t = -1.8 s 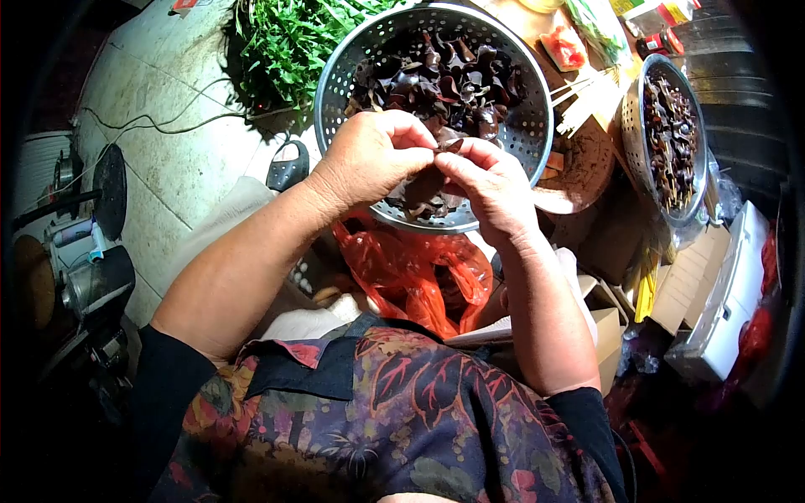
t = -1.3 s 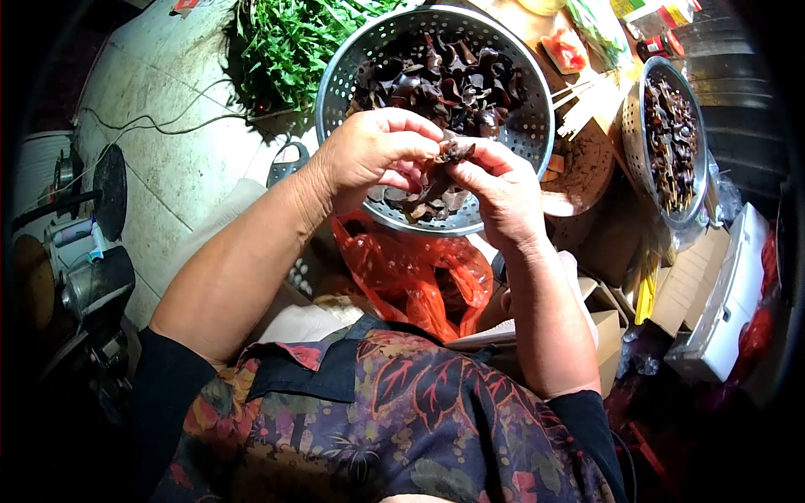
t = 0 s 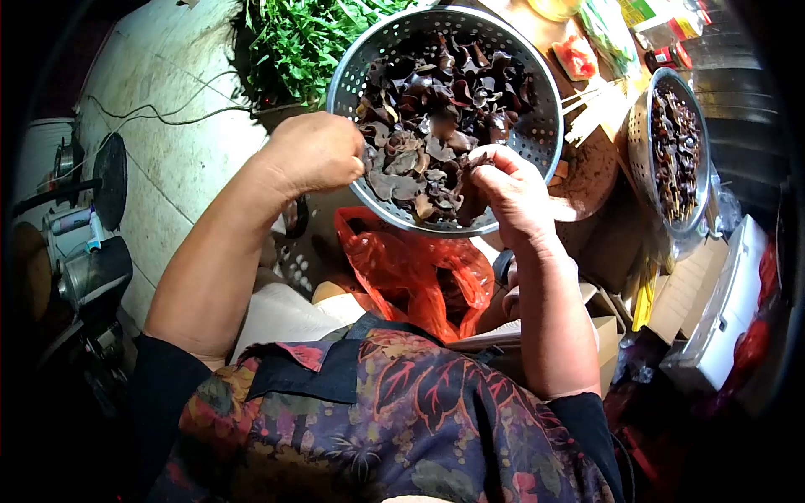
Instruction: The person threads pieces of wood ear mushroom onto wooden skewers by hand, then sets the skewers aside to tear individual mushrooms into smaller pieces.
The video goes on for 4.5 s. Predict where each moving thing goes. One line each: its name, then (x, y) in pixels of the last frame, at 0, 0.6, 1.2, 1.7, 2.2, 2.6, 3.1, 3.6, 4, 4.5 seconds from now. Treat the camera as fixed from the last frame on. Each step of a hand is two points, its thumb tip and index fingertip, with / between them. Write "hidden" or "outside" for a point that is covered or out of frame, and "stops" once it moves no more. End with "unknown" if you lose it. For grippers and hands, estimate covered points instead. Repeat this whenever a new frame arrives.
small wood ear mushroom piece: (473, 179) (448, 201) hidden hidden hidden hidden hidden hidden hidden hidden
brown wood ear mushroom: hidden hidden hidden hidden (404, 127) (432, 148) (447, 170) (469, 189) (464, 197) (451, 208)
left hand: (347, 164)/(344, 162) (401, 156)/(402, 153) (375, 151)/(387, 142) (412, 176)/(415, 166) (397, 138)/(394, 136) (423, 149)/(429, 158) (452, 149)/(455, 147) (466, 187)/(470, 166) (460, 205)/(465, 198) (469, 197)/(462, 198)
right hand: (474, 170)/(469, 164) (447, 199)/(440, 192) (462, 174)/(463, 151) (470, 182)/(469, 150) (460, 178)/(461, 137) (489, 162)/(484, 145) (470, 195)/(468, 186) (483, 181)/(478, 157) (479, 179)/(481, 192) (476, 198)/(472, 195)

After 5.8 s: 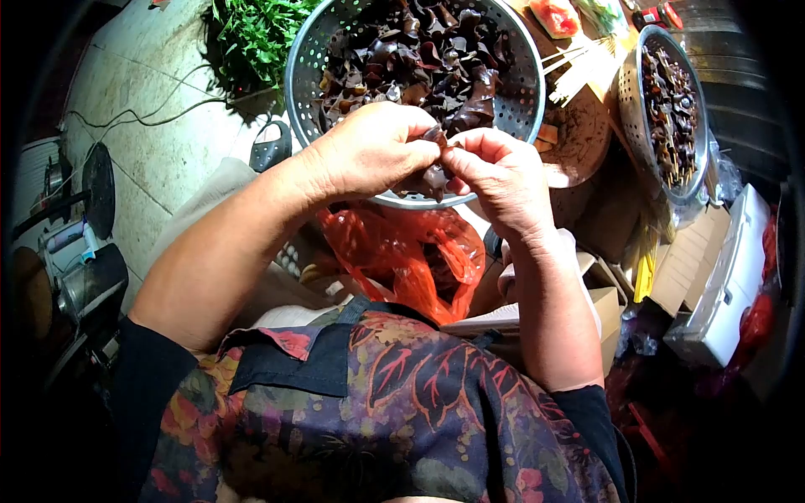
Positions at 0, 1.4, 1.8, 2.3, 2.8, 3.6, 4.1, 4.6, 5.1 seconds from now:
brown wood ear mushroom: (433, 163) (440, 148) (450, 142) (444, 139) (401, 118) hidden hidden hidden hidden
large dark wood ear mushroom: (478, 102) (478, 102) (478, 102) (478, 102) (478, 102) (470, 96) (410, 111) (446, 100) (436, 120)
left hand: (437, 155)/(434, 162) (433, 114)/(439, 126) (449, 159)/(447, 130) (436, 134)/(437, 125) (397, 126)/(407, 108) (379, 130)/(382, 131) (420, 84)/(443, 95) (436, 107)/(439, 85) (437, 92)/(434, 70)
right hand: (449, 151)/(448, 153) (469, 135)/(465, 124) (467, 135)/(461, 129) (470, 130)/(468, 124) (543, 114)/(545, 102) (473, 111)/(489, 104) (447, 116)/(433, 87) (466, 138)/(461, 130) (471, 129)/(469, 122)

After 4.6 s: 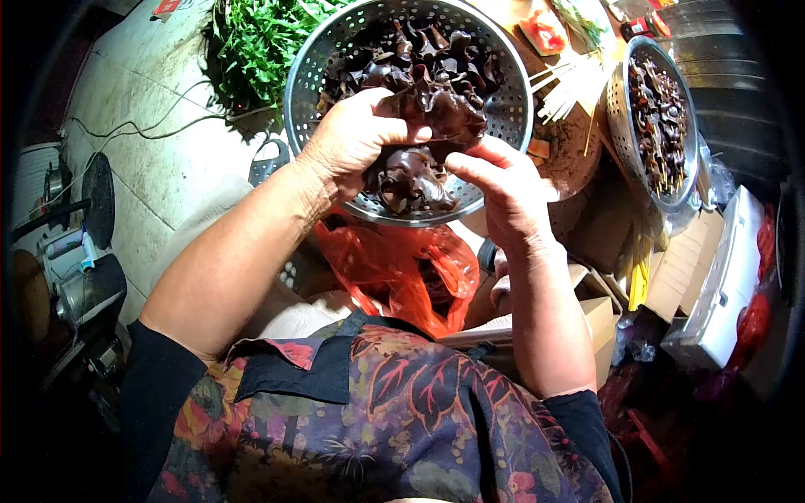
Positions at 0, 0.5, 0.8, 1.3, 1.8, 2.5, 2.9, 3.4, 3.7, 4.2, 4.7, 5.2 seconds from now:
large dark wood ear mushroom: (434, 126) (425, 144) (427, 152) (432, 167) (437, 166) (440, 177) (439, 171) (449, 177) (442, 167) (421, 165) (418, 152) (435, 155)
left hand: (426, 131)/(429, 109) (426, 117)/(424, 95) (437, 158)/(443, 121) (441, 152)/(444, 134) (440, 147)/(445, 136) (433, 172)/(431, 182) (449, 184)/(448, 184) (448, 173)/(447, 178) (449, 176)/(445, 178) (430, 170)/(432, 164) (411, 128)/(419, 131) (428, 158)/(428, 151)
right hand: (454, 159)/(450, 152) (459, 150)/(458, 144) (443, 161)/(437, 152) (457, 161)/(455, 129) (454, 157)/(448, 145) (445, 177)/(447, 170) (457, 162)/(455, 156) (469, 150)/(466, 145) (464, 161)/(460, 140) (487, 148)/(488, 121) (455, 150)/(459, 120) (459, 154)/(450, 146)

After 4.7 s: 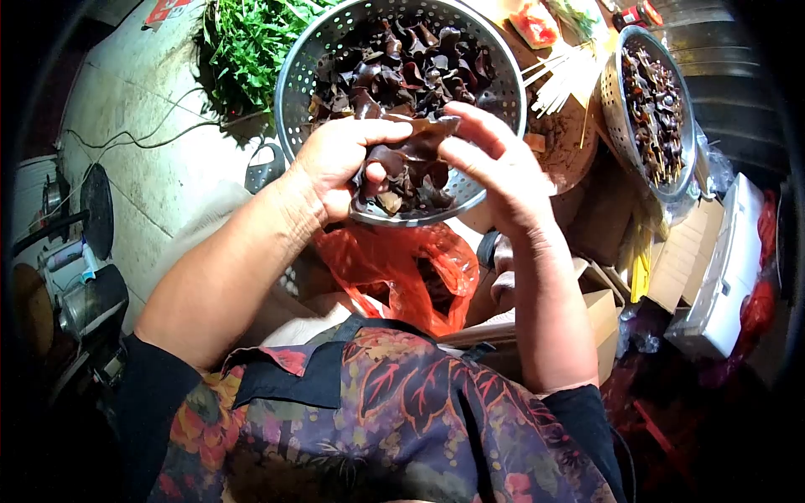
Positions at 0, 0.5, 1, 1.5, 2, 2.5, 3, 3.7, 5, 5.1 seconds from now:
large dark wood ear mushroom: (409, 151) (426, 153) (425, 140) (434, 197) (459, 164) (451, 179) (445, 193) (461, 176) (438, 168) (436, 175)
left hand: (401, 127)/(410, 130) (419, 156)/(419, 149) (394, 117)/(418, 128) (455, 185)/(460, 162) (452, 150)/(455, 143) (450, 157)/(447, 166) (458, 147)/(461, 154) (456, 153)/(458, 150) (415, 115)/(427, 125) (427, 135)/(434, 134)
right hand: (446, 147)/(450, 116) (451, 151)/(442, 143) (486, 150)/(478, 139) (478, 164)/(467, 138) (477, 152)/(474, 145) (465, 164)/(462, 155) (452, 176)/(450, 158) (489, 143)/(481, 143) (455, 159)/(450, 143) (454, 161)/(445, 145)

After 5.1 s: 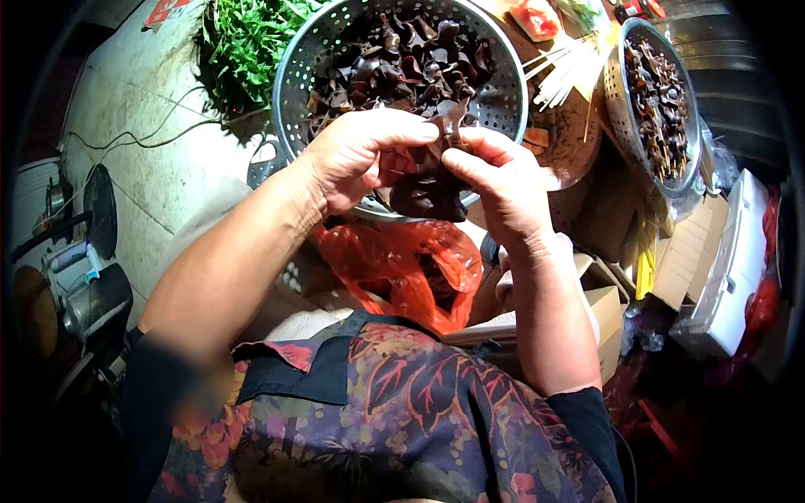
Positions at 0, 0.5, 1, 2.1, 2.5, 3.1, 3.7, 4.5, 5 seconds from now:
large dark wood ear mushroom: (434, 170) (449, 185) (446, 190) (431, 154) (430, 162) (425, 145) (441, 173) (436, 186) (443, 157)
left hand: (424, 129)/(432, 128) (434, 171)/(431, 165) (435, 181)/(460, 150) (377, 105)/(370, 108) (417, 101)/(432, 115) (424, 136)/(428, 118) (438, 156)/(443, 150) (437, 165)/(439, 173) (438, 155)/(441, 141)
right hand: (452, 155)/(443, 139) (447, 173)/(442, 168) (449, 170)/(443, 173) (447, 153)/(436, 131) (452, 159)/(442, 137) (449, 175)/(444, 134) (451, 157)/(448, 148) (444, 175)/(443, 165) (463, 145)/(455, 131)

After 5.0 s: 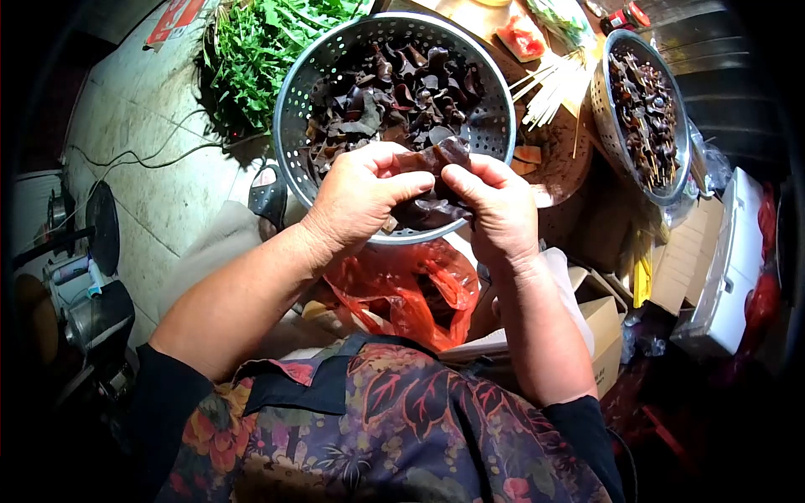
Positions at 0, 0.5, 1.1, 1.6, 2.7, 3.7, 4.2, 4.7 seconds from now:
large dark wood ear mushroom: (433, 182) (432, 178) (431, 176) (487, 150) (428, 178) (416, 177) (431, 177) (434, 196)
left hand: (428, 181)/(430, 167) (424, 191)/(426, 159) (433, 200)/(435, 188) (404, 174)/(404, 151) (415, 183)/(417, 177) (414, 171)/(428, 152) (428, 178)/(429, 162) (422, 188)/(425, 184)
right hand: (451, 171)/(444, 157) (453, 187)/(443, 174) (449, 182)/(445, 167) (490, 154)/(486, 132) (438, 177)/(438, 170) (442, 182)/(436, 173) (450, 174)/(447, 167) (440, 189)/(436, 182)

